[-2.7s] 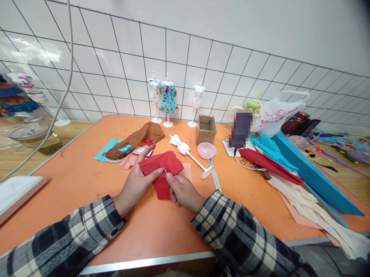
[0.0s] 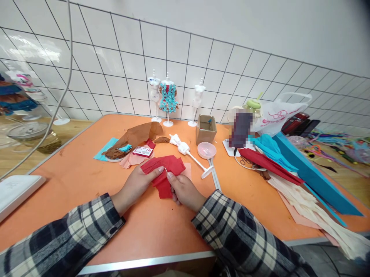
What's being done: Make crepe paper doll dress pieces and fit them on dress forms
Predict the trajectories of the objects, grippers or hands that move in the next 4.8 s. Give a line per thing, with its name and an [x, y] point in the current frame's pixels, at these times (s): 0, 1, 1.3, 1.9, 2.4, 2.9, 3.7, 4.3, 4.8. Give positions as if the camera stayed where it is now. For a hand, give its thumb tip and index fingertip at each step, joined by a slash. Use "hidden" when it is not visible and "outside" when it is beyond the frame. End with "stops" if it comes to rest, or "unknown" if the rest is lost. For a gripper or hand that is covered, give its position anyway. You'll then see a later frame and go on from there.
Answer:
left hand: [163, 167]/[165, 164] [167, 170]/[166, 158] [163, 167]/[165, 157] [163, 166]/[161, 152] [165, 169]/[162, 153] unknown

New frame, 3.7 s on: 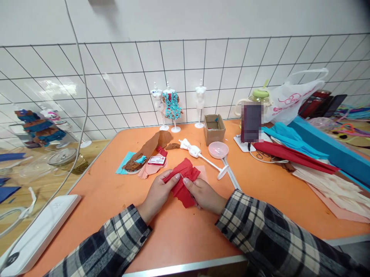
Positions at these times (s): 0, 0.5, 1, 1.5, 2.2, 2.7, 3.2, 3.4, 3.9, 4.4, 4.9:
red crepe paper sheet: [183, 177] [185, 178] [184, 179] [186, 179] [188, 180] [187, 180] [190, 181] [189, 178] [157, 162] [175, 155] [175, 155]
small red crepe paper piece: hidden hidden hidden hidden hidden hidden hidden hidden [196, 169] [184, 184] [170, 173]
small thread snips: [184, 179] [184, 179] [183, 178] [184, 178] [184, 178] [184, 179] [185, 178] [181, 177] [187, 175] [186, 196] [194, 186]
left hand: [181, 175]/[183, 177] [183, 176]/[182, 180] [181, 176]/[182, 181] [181, 175]/[182, 183] [180, 176]/[179, 186] [180, 176]/[181, 182] [181, 178]/[183, 184] [182, 178]/[182, 182] [148, 155]/[148, 156] [176, 178]/[184, 174] [171, 175]/[174, 173]
right hand: [181, 177]/[186, 195] [182, 176]/[187, 194] [182, 175]/[190, 197] [183, 176]/[189, 197] [183, 174]/[191, 197] [182, 176]/[189, 197] [183, 176]/[190, 196] [181, 176]/[189, 195] [186, 179]/[193, 187] [193, 190]/[190, 189] [201, 186]/[193, 184]

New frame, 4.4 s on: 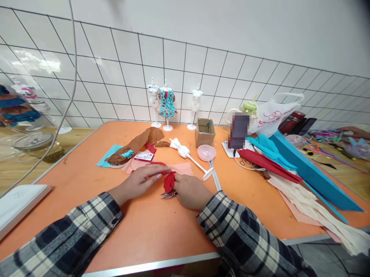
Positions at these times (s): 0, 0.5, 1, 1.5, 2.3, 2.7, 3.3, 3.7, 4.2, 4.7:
small red crepe paper piece: [169, 182] [157, 169] [150, 169] [148, 166] stops
small thread snips: [169, 195] [179, 186] [156, 179] [154, 173] [182, 172] [187, 167] [182, 169] [180, 171] [187, 169] [186, 167]
pink crepe paper sheet: [183, 169] [183, 169] [183, 169] [183, 169] [180, 173] [176, 171] [169, 184] [173, 191] [163, 179] [163, 168]
left hand: [161, 177]/[170, 173] [156, 173]/[161, 172] [143, 161]/[147, 155] [139, 153]/[143, 152] [143, 157]/[146, 153] [165, 173]/[164, 184] [165, 176]/[169, 175] [172, 194]/[176, 190] [164, 174]/[171, 171] [167, 178]/[171, 164]
right hand: [177, 190]/[174, 189] [185, 186]/[178, 184] [164, 178]/[152, 169] [160, 172]/[156, 170] [182, 175]/[181, 171] [181, 169]/[181, 171] [175, 177]/[175, 170] [178, 180]/[172, 173] [186, 159]/[180, 167] [175, 174]/[178, 168]

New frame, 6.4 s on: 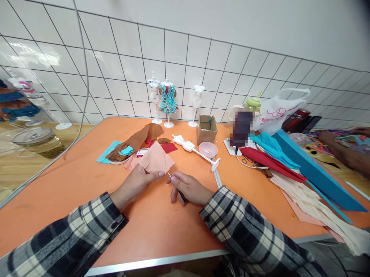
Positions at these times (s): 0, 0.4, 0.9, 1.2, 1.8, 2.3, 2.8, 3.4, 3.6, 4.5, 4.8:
small thread snips: [176, 186] [173, 179] stops
left hand: [167, 173]/[167, 162] [167, 176]/[168, 167] [167, 176]/[168, 171] [167, 175]/[169, 166] [169, 177]/[168, 170] [170, 178]/[169, 170] unknown

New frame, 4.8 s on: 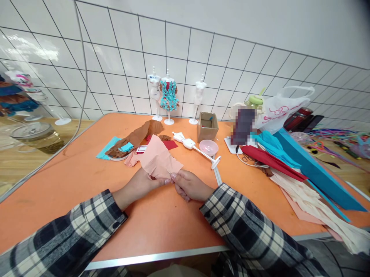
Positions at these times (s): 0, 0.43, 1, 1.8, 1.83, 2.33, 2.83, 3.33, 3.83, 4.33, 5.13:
small thread snips: [172, 178] [172, 177] [172, 177] [171, 177] [172, 177] [172, 176] [180, 177] [176, 182] [173, 176] stops
pink crepe paper sheet: [160, 158] [154, 157] [155, 157] [155, 158] [155, 158] [154, 158] [150, 155] [159, 160] stops
left hand: [171, 180]/[171, 164] [166, 167]/[164, 158] [167, 169]/[166, 155] [168, 170]/[167, 161] [168, 170]/[166, 160] [167, 168]/[163, 157] [159, 160]/[160, 153] [166, 171]/[169, 159] [170, 174]/[171, 165] [169, 174]/[170, 166] [166, 169]/[168, 161]
right hand: [170, 175]/[174, 183] [171, 174]/[175, 182] [171, 174]/[175, 183] [170, 174]/[174, 183] [170, 174]/[174, 183] [170, 175]/[176, 186] [177, 168]/[173, 178] [172, 173]/[175, 188] stops

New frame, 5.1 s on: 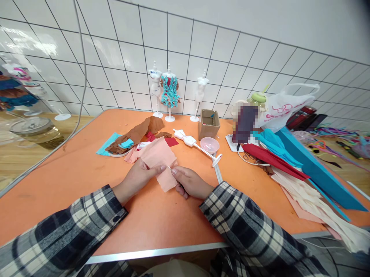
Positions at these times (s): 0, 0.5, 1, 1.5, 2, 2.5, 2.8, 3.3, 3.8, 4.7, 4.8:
pink crepe paper sheet: [160, 158] [160, 157] [163, 156] [164, 158] [164, 157] [164, 157] [165, 158] [165, 158] [165, 159] [166, 166] [166, 166]
left hand: [167, 166]/[168, 158] [167, 163]/[166, 150] [168, 162]/[159, 139] [169, 163]/[156, 139] [167, 162]/[158, 140] [169, 163]/[158, 141] [169, 164]/[160, 142] [170, 165]/[162, 144] [170, 164]/[161, 144] [167, 166]/[163, 146] [167, 165]/[166, 151]

